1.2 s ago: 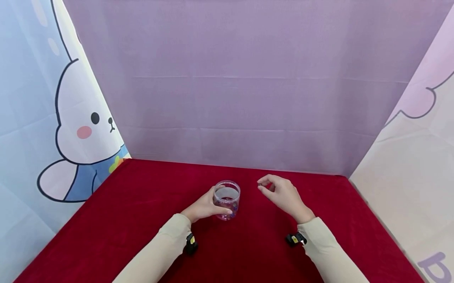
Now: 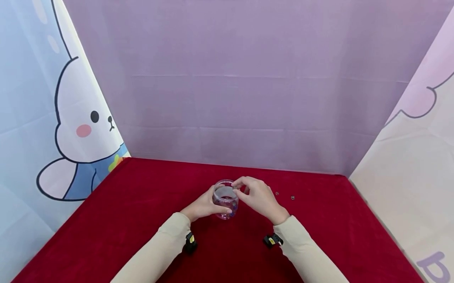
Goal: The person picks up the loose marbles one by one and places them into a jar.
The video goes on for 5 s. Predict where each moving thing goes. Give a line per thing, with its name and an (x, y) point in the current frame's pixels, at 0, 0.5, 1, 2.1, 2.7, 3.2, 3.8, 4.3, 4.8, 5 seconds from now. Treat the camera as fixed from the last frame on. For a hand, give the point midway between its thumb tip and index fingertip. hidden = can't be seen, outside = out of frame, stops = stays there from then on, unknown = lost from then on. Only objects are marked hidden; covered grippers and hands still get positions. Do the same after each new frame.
right hand: (232, 190) (230, 190) (235, 189) (260, 190) (276, 191) (287, 191) (294, 192) (294, 195) (291, 197) (291, 198)

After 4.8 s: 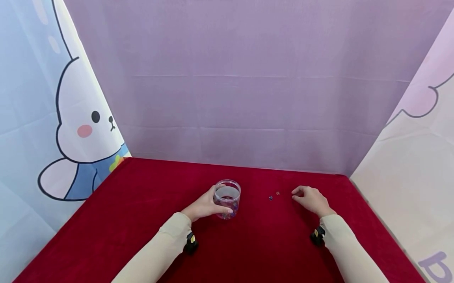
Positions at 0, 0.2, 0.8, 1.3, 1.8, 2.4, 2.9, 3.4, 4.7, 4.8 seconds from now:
green glass marble: (294, 198) (293, 198) (293, 198) (293, 198) (294, 194) (293, 192) (289, 188) (285, 186) (260, 184) (258, 184)
right hand: (292, 197) (292, 198) (292, 200) (291, 200) (292, 197) (292, 194) (288, 190) (284, 189) (259, 187) (257, 187)

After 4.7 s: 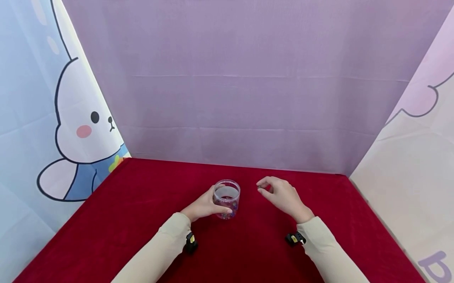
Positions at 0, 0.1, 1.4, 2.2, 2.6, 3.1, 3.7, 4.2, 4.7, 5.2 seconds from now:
green glass marble: (258, 187) (256, 187) (236, 186) hidden hidden hidden hidden hidden hidden hidden
right hand: (257, 189) (255, 189) (234, 188) (230, 186) (232, 186) (238, 187) (248, 186) (255, 186) (263, 187) (266, 189)

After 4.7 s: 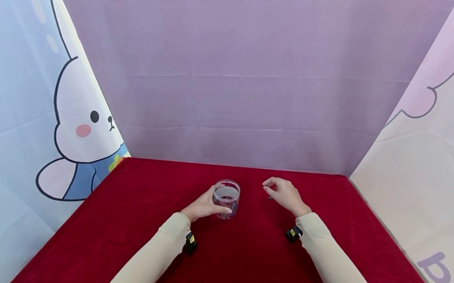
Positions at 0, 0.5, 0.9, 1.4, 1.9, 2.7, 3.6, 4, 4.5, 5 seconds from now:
blue glass marble: (270, 198) (270, 198) (270, 198) (269, 198) (269, 198) (269, 197) (267, 193) (265, 191) (261, 188) (257, 187)
right hand: (263, 188) (266, 190) (267, 192) (267, 197) (268, 201) (268, 199) (265, 195) (263, 192) (259, 190) (255, 189)

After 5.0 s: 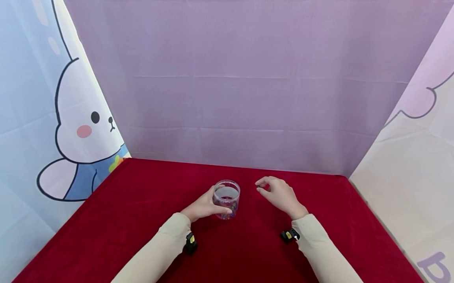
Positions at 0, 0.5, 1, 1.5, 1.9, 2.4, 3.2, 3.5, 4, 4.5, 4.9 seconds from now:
blue glass marble: (257, 186) (252, 185) (247, 184) (241, 184) (237, 185) (235, 185) (231, 185) hidden hidden hidden hidden
right hand: (256, 188) (250, 187) (245, 187) (240, 187) (235, 187) (233, 188) (229, 187) (229, 186) (231, 187) (235, 187) (241, 187)

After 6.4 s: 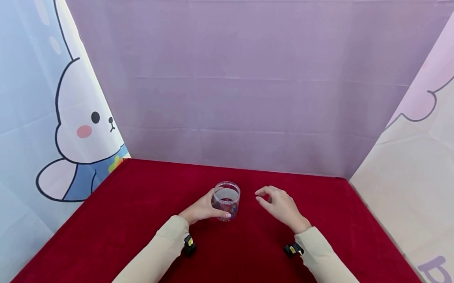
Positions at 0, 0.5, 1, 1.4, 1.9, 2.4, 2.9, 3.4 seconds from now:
left hand: (224, 201) (217, 201) (211, 201) (205, 200) (198, 199) (191, 194) (187, 191) (192, 195)
right hand: (255, 198) (261, 200) (268, 203) (274, 204) (279, 204) (285, 202) stops

